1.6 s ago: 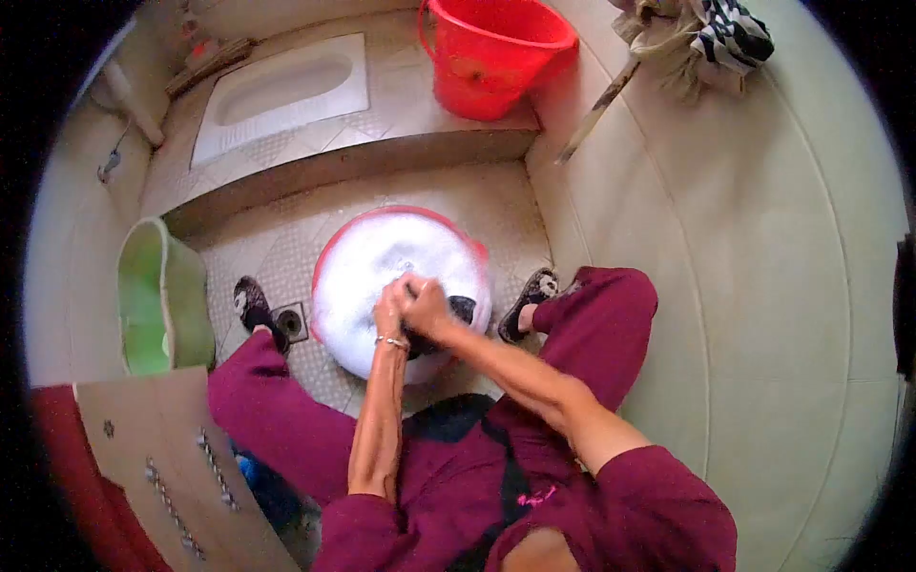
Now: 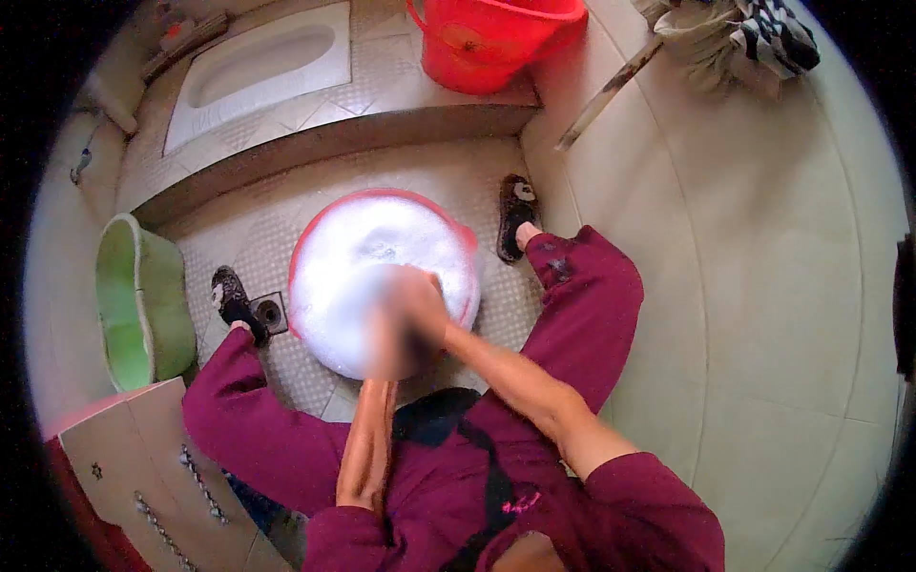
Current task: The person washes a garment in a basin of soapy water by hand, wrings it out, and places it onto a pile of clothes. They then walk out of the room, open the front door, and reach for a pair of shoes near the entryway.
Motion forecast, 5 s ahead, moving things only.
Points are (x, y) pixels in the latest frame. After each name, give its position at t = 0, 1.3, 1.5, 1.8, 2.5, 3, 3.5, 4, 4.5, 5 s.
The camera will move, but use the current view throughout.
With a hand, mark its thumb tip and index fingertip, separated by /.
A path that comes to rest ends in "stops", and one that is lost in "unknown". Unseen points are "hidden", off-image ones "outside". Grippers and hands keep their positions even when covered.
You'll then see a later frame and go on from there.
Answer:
black garment: (417, 345) (392, 314) (386, 302) (378, 302) (411, 323) (403, 322) (385, 302) (398, 317) (380, 312) (393, 311)
left hand: (385, 298)/(399, 297) (384, 296)/(378, 295) (353, 294)/(347, 290) (355, 280)/(363, 276) (387, 287)/(394, 295) (395, 312)/(389, 311) (351, 286)/(354, 288) (372, 294)/(381, 292) (347, 294)/(346, 297) (366, 317)/(355, 291)
right hand: (393, 280)/(396, 280) (421, 316)/(415, 294) (425, 300)/(423, 294) (384, 317)/(379, 283) (394, 285)/(398, 286) (406, 295)/(409, 283) (417, 286)/(414, 279) (387, 282)/(398, 290) (420, 316)/(410, 302) (441, 293)/(447, 290)

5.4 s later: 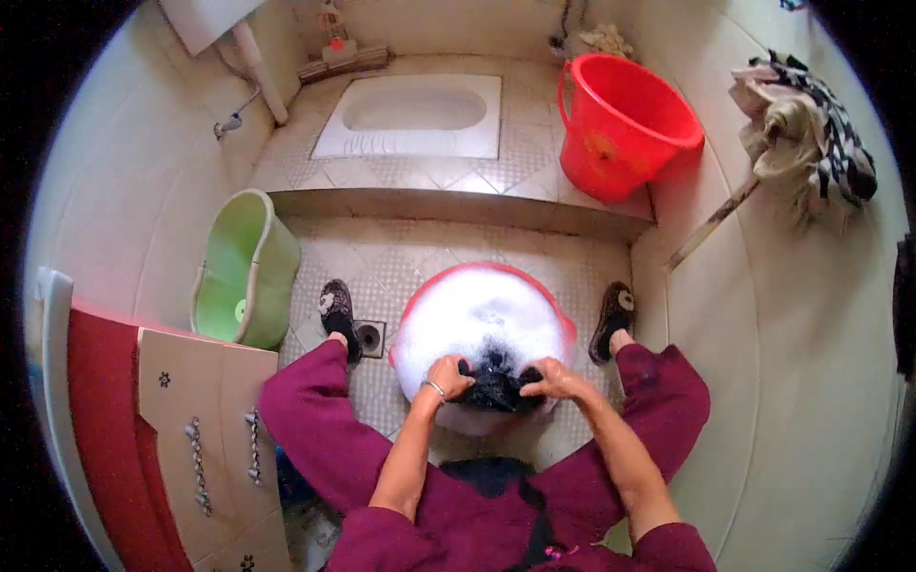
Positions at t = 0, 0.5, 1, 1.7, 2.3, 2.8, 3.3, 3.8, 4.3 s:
black garment: (495, 386) (482, 374) (493, 373) (533, 363) (479, 389) (507, 397) (521, 367) (513, 388) (512, 349)
left hand: (472, 379)/(465, 369) (487, 348)/(484, 345) (485, 356)/(484, 359) (528, 380)/(520, 362) (481, 351)/(488, 346) (498, 361)/(494, 366) (492, 381)/(488, 368) (518, 359)/(512, 364) (488, 311)/(496, 319)
right hand: (523, 389)/(522, 376) (480, 379)/(484, 366) (488, 365)/(488, 364) (536, 326)/(537, 335) (487, 369)/(492, 361) (512, 345)/(513, 351) (565, 322)/(562, 323) (533, 389)/(541, 376) (539, 321)/(541, 327)

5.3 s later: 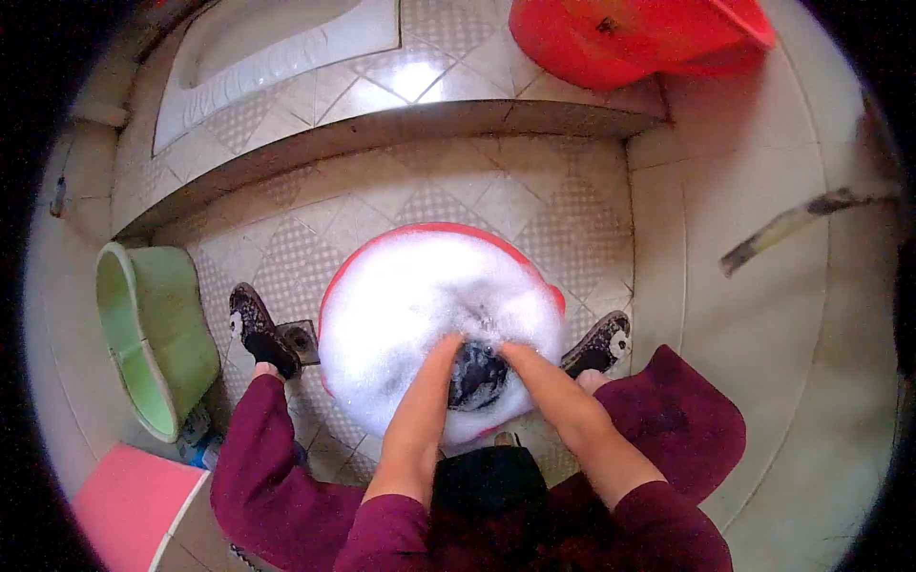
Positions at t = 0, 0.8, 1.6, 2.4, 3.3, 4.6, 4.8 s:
black garment: (477, 375) (493, 454) (529, 522) hidden hidden (551, 548) (520, 505)
left hand: (473, 310)/(455, 293) (462, 458)/(477, 412) (471, 417)/(485, 426) (432, 353)/(427, 367) (413, 358)/(427, 369) outside/(528, 571) outside
right hand: (472, 315)/(472, 310) (479, 447)/(478, 401) outside unknown

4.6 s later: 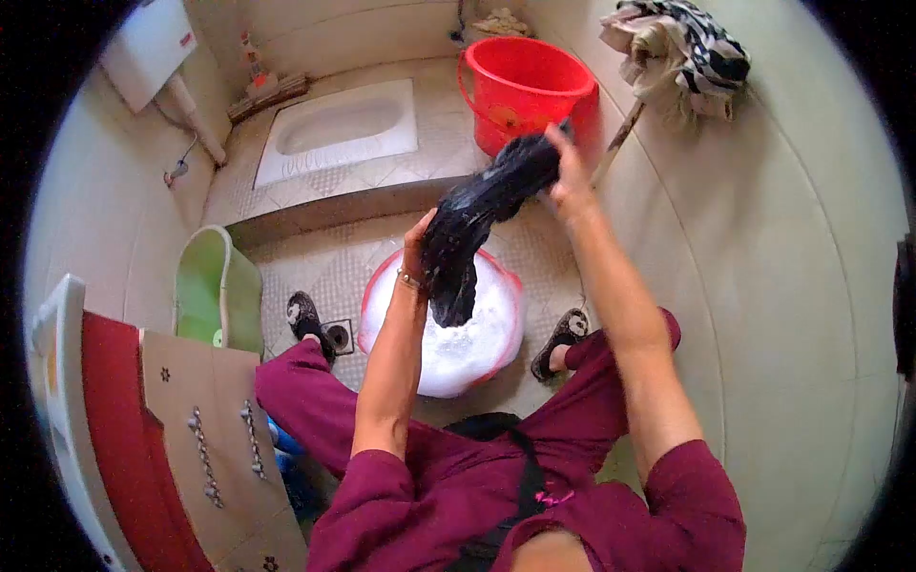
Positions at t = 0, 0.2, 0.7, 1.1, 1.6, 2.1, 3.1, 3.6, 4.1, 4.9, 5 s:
black garment: (472, 212) (471, 251) (475, 278) (472, 268) (454, 323) (456, 298) (468, 299) (480, 301) (473, 296) (444, 298) (444, 294)
left hand: (423, 213)/(463, 210) (443, 224)/(474, 222) (473, 237)/(494, 243) (444, 234)/(475, 227) (412, 329)/(414, 319) (387, 329)/(404, 314) (459, 307)/(488, 306) (471, 324)/(480, 326) (463, 337)/(466, 312) (446, 305)/(451, 307) (426, 305)/(437, 311)
right hand: (552, 125)/(533, 130) (513, 242)/(489, 246) (500, 279)/(468, 276) (506, 307)/(457, 297) (512, 276)/(490, 276) (501, 232)/(491, 222) (504, 246)/(482, 254) (540, 272)/(489, 249) (472, 239)/(475, 230) (471, 256)/(463, 240) (490, 253)/(480, 244)

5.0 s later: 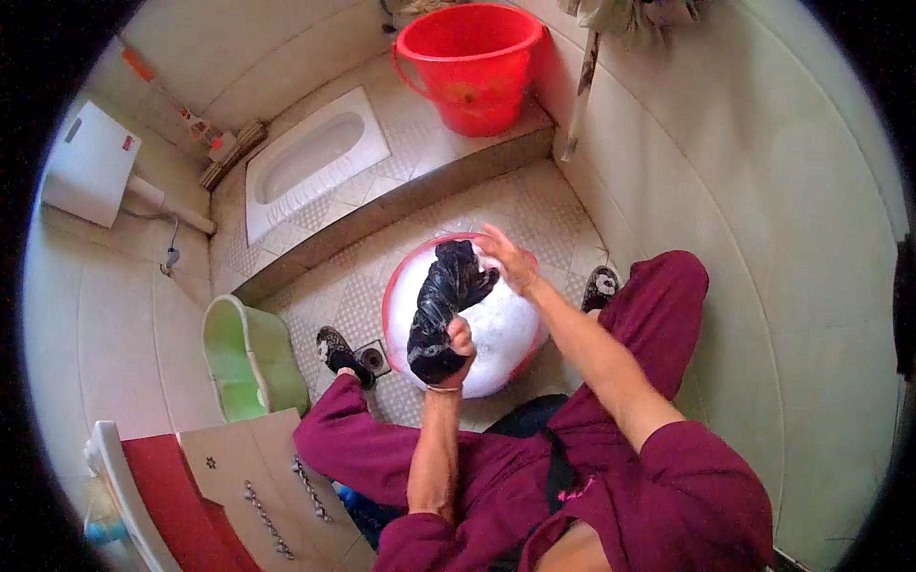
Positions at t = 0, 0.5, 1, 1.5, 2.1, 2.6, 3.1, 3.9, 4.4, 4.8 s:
black garment: (444, 307) (455, 315) (473, 321) (479, 325) (458, 301) (443, 328) (446, 291) (478, 305) (489, 307) (476, 314)
left hand: (429, 325)/(441, 327) (448, 347)/(455, 348) (467, 332)/(472, 320) (478, 333)/(460, 306) (428, 329)/(473, 318) (469, 328)/(502, 320) (403, 305)/(417, 286) (446, 298)/(433, 288) (504, 318)/(502, 307) (513, 338)/(517, 324)
right hand: (482, 248)/(473, 238) (477, 252)/(452, 244) (443, 265)/(448, 263) (457, 288)/(458, 262) (437, 255)/(431, 223) (428, 338)/(402, 334) (453, 295)/(465, 261) (484, 265)/(485, 268) (454, 302)/(452, 304) (448, 322)/(447, 323)

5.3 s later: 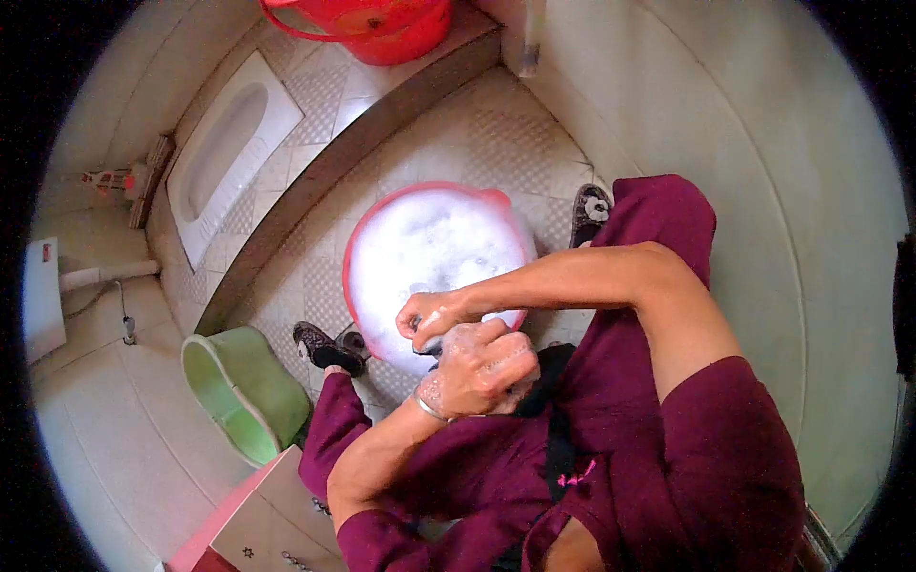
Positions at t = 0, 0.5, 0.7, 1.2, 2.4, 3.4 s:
black garment: (442, 347) (446, 352) (450, 338) (428, 320) hidden hidden
left hand: (524, 375)/(522, 372) (523, 384)/(524, 379) (432, 324)/(425, 312) (424, 332)/(431, 317) (417, 317)/(425, 310) (444, 307)/(451, 304)
right hand: (419, 351)/(415, 342) (427, 351)/(425, 342) (421, 316)/(420, 323) (457, 324)/(433, 287) unknown

